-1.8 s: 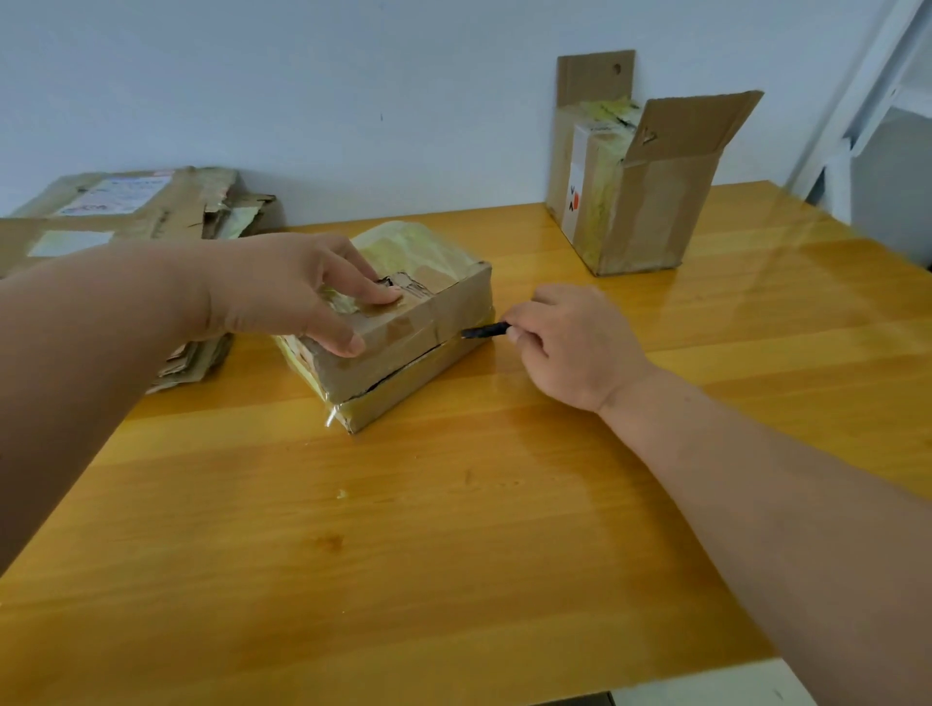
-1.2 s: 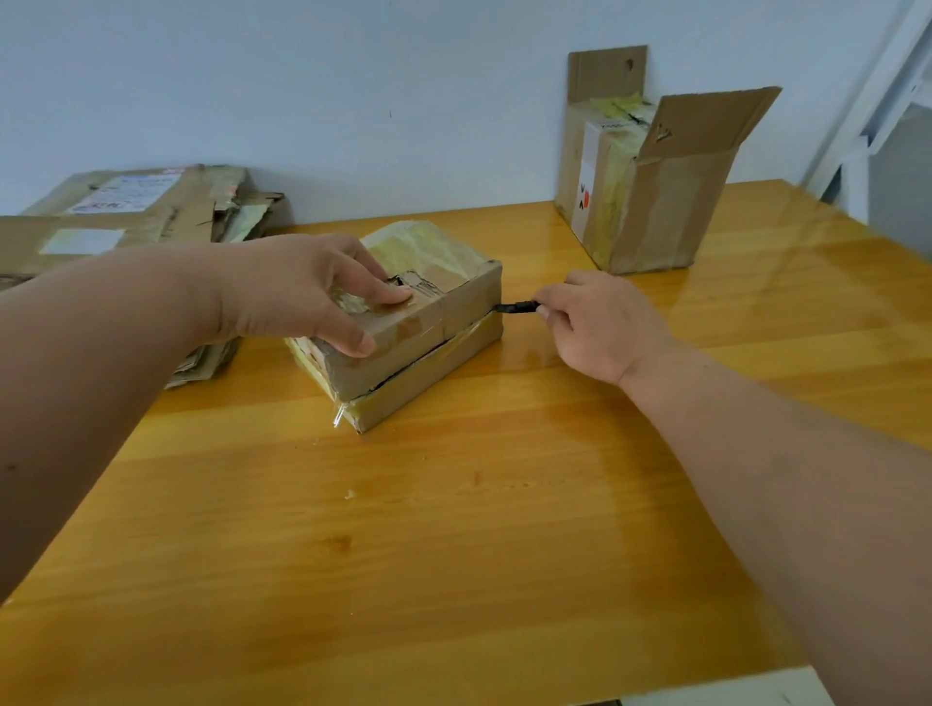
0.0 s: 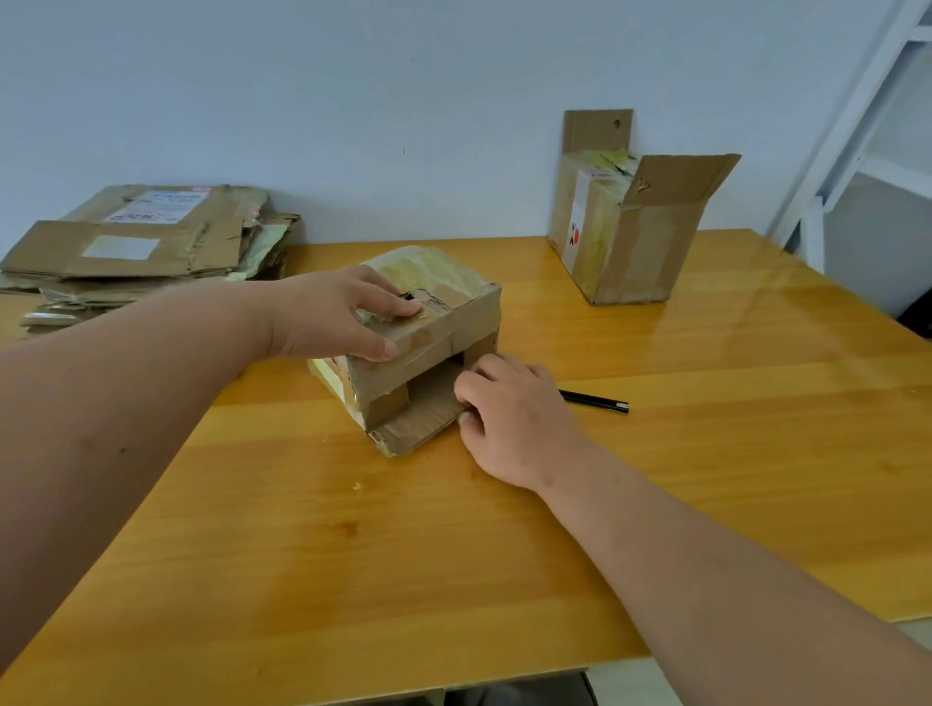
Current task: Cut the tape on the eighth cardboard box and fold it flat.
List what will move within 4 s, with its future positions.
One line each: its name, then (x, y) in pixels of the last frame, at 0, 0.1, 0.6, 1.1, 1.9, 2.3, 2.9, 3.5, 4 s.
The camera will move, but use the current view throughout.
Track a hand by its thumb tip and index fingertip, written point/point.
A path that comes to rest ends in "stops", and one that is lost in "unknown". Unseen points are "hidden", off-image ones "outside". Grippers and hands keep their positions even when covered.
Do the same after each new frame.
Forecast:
small cardboard box with yellowish tape: (409, 346) (410, 349) (406, 341) (409, 342) (410, 346) (396, 341) (392, 351) (397, 356) (423, 314)
left hand: (409, 348)/(433, 307) (409, 351)/(429, 306) (405, 367)/(424, 305) (398, 292)/(387, 294) (382, 360)/(374, 276) (281, 351)/(364, 247) (275, 376)/(335, 244) (312, 355)/(306, 258) (351, 268)/(299, 309)
right hand: (465, 416)/(463, 408) (472, 411)/(468, 408) (504, 369)/(498, 351) (475, 340)/(503, 300) (496, 314)/(495, 329) (488, 322)/(481, 336) (529, 332)/(504, 333) (441, 302)/(473, 297) (533, 254)/(574, 232)

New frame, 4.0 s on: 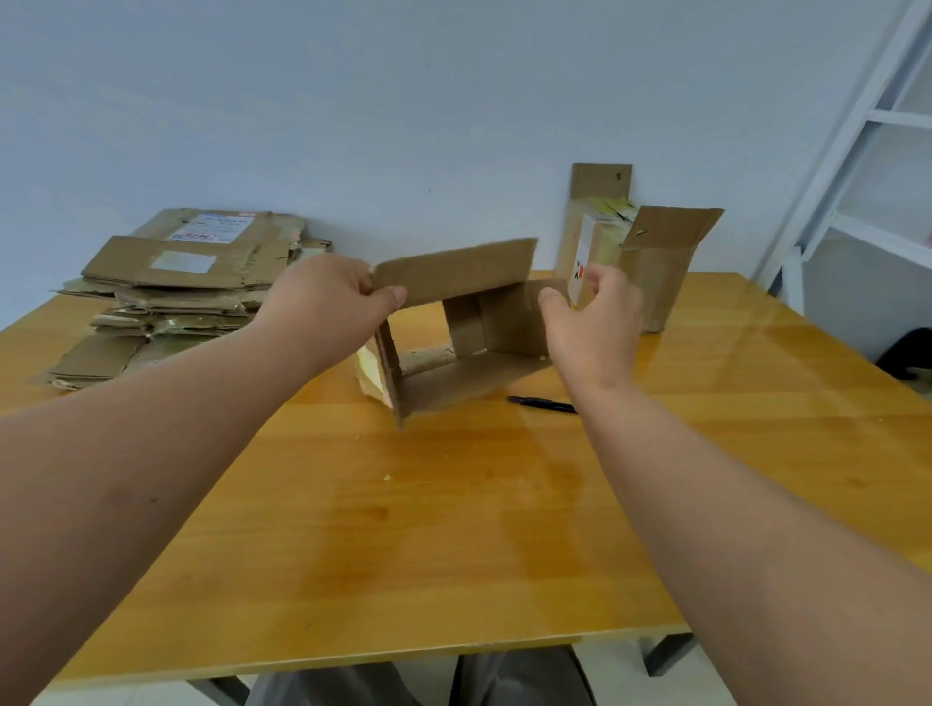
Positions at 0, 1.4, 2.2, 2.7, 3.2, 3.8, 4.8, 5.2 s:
small cardboard box with yellowish tape: (454, 329) (471, 298) (406, 268) (429, 304) (429, 306) (435, 356) (426, 414) (417, 418)
left hand: (399, 287)/(356, 318) (432, 312)/(425, 327) (495, 302)/(475, 280) (377, 281)/(358, 270) (364, 291)/(334, 291) (381, 321)/(416, 325) (412, 405)/(408, 395) (440, 413)/(401, 364)
right hand: (549, 284)/(583, 267) (547, 325)/(554, 304) (507, 235)/(484, 278) (511, 294)/(513, 302) (516, 301)/(520, 305) (540, 340)/(530, 330) (537, 371)/(535, 348) (439, 408)/(456, 367)

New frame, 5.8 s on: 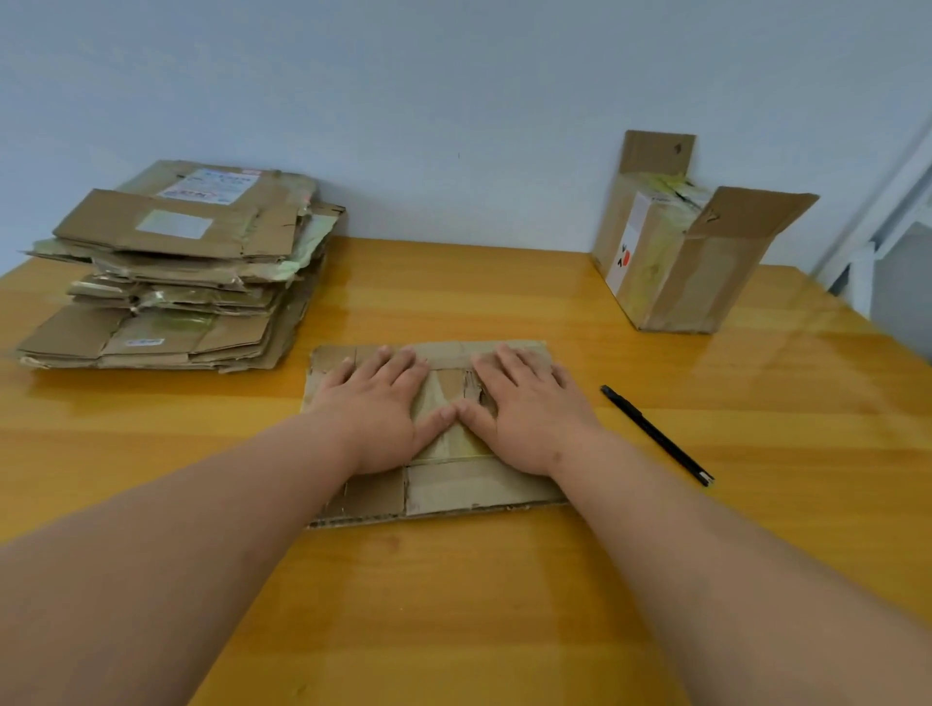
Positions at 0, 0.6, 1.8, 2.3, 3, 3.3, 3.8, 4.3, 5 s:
small cardboard box with yellowish tape: (441, 429) (434, 428) (460, 453) (470, 333) (300, 194) (236, 158) (248, 214) (262, 250) (245, 219)
left hand: (458, 404)/(429, 353) (436, 429)/(411, 364) (431, 442)/(378, 354) (365, 337)/(210, 261) (174, 241)/(101, 140) (78, 160)/(46, 83) (174, 202)/(142, 176) (210, 243)/(199, 219) (207, 205)/(207, 183)
right hand: (455, 396)/(475, 352) (457, 406)/(493, 354) (582, 424)/(594, 420) (591, 383)/(602, 355) (393, 275)/(441, 213) (278, 218)/(291, 162) (231, 223)/(257, 229) (214, 260)/(250, 232) (218, 234)/(238, 210)

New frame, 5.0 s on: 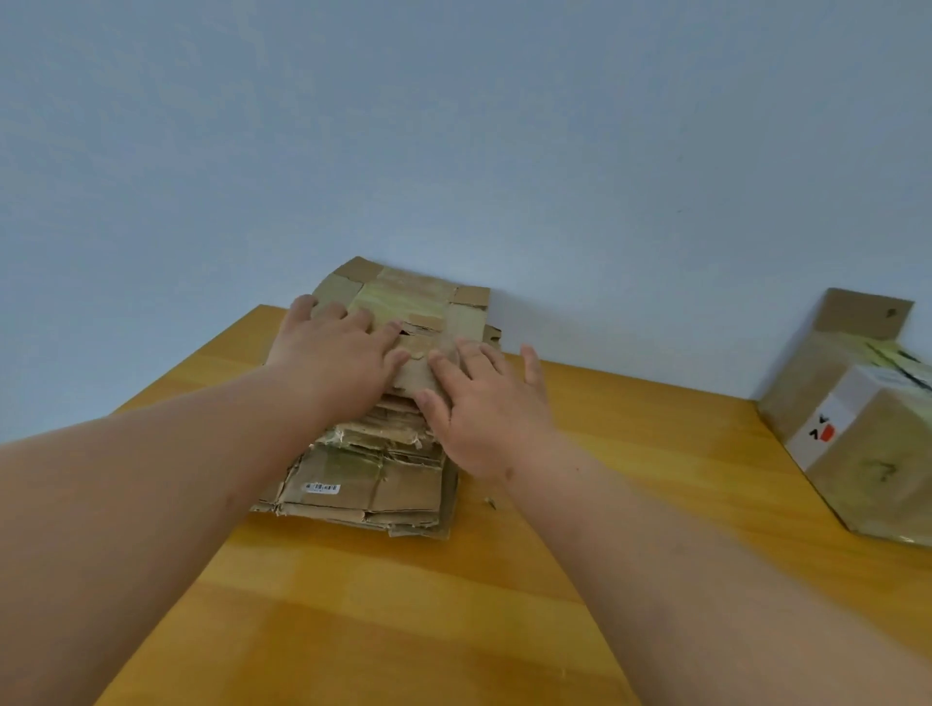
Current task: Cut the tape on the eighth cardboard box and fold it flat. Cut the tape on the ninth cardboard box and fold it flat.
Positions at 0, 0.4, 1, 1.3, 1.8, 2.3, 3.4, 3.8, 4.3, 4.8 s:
small cardboard box with yellowish tape: (400, 328) (361, 326) (397, 331) stops
cardboard box with white and red label: (862, 429) (862, 429) (862, 429) (845, 413) (720, 430) (669, 519) (608, 497) (602, 491) (633, 487) (639, 484)
black utility knife: outside outside outside outside outside outside (896, 677) (898, 703) (912, 667) (715, 688)
left hand: (407, 345)/(400, 313) (545, 357)/(529, 310) (791, 451)/(762, 386) (788, 456)/(765, 390) (782, 481)/(808, 367) outside/(778, 454) (771, 634)/(674, 484) (761, 623)/(669, 478) (753, 612)/(693, 500) (739, 609)/(688, 503)
right hand: (420, 383)/(429, 347) (607, 442)/(594, 406) outside outside outside outside outside outside outside/(921, 682) outside/(723, 676)

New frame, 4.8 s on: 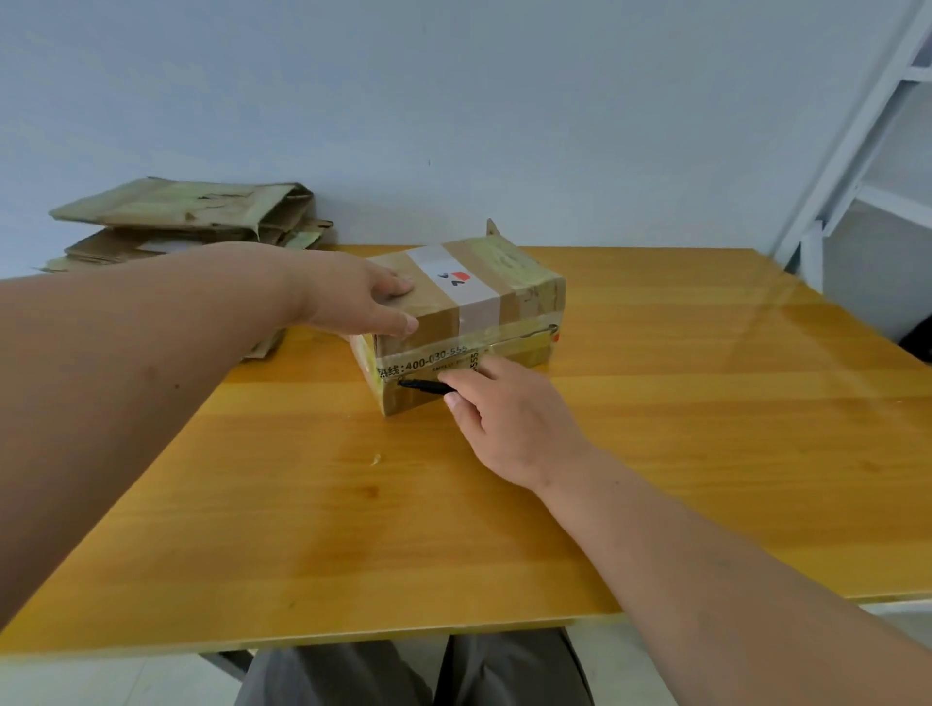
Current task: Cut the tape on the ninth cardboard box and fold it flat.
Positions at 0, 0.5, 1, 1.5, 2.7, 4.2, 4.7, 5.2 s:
black utility knife: (437, 387) (423, 385) (449, 372) (468, 364) (483, 363) (585, 343) (554, 350) (542, 379)
left hand: (423, 320)/(416, 279) (426, 324)/(418, 279) (425, 327)/(440, 285) (426, 322)/(442, 287) (475, 308)/(472, 270) (487, 311)/(486, 270) (462, 314)/(489, 283) (462, 317)/(487, 283)
right hand: (452, 390)/(443, 379) (433, 386)/(440, 389) (467, 379)/(470, 379) (490, 375)/(490, 375) (500, 369)/(503, 372) (600, 348)/(586, 358) (577, 351)/(560, 371) (570, 387)/(563, 406)

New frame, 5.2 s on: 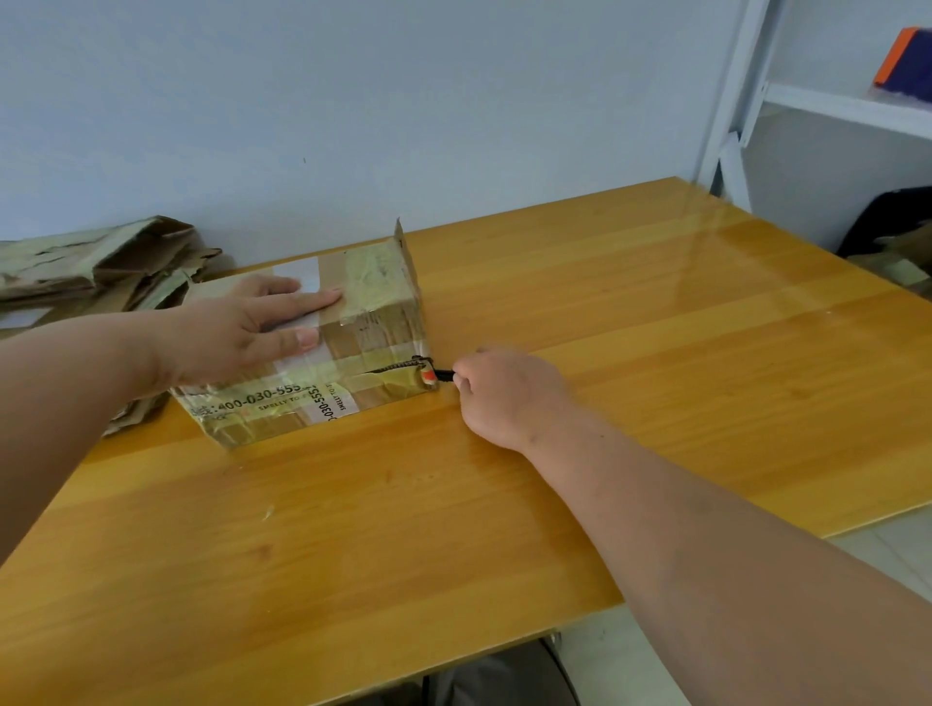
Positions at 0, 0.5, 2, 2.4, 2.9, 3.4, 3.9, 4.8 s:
cardboard box with white and red label: (312, 341) (335, 335) (341, 317) stops
black utility knife: (449, 376) (476, 336) (417, 366) (419, 361) (417, 370) (419, 384) (424, 391) (419, 399)
left hand: (318, 338)/(349, 291) (356, 295)/(337, 261) (373, 310)/(379, 283) (370, 308)/(379, 281) (369, 310)/(379, 281) (369, 311)/(379, 282) (365, 317)/(377, 283) (369, 319)/(378, 284)
right hand: (477, 379)/(472, 402) (492, 335)/(489, 370) (433, 369)/(426, 406) (436, 368)/(419, 395) (441, 382)/(429, 416) (445, 402)/(438, 423) (450, 403)/(451, 430) (442, 415)/(435, 437)

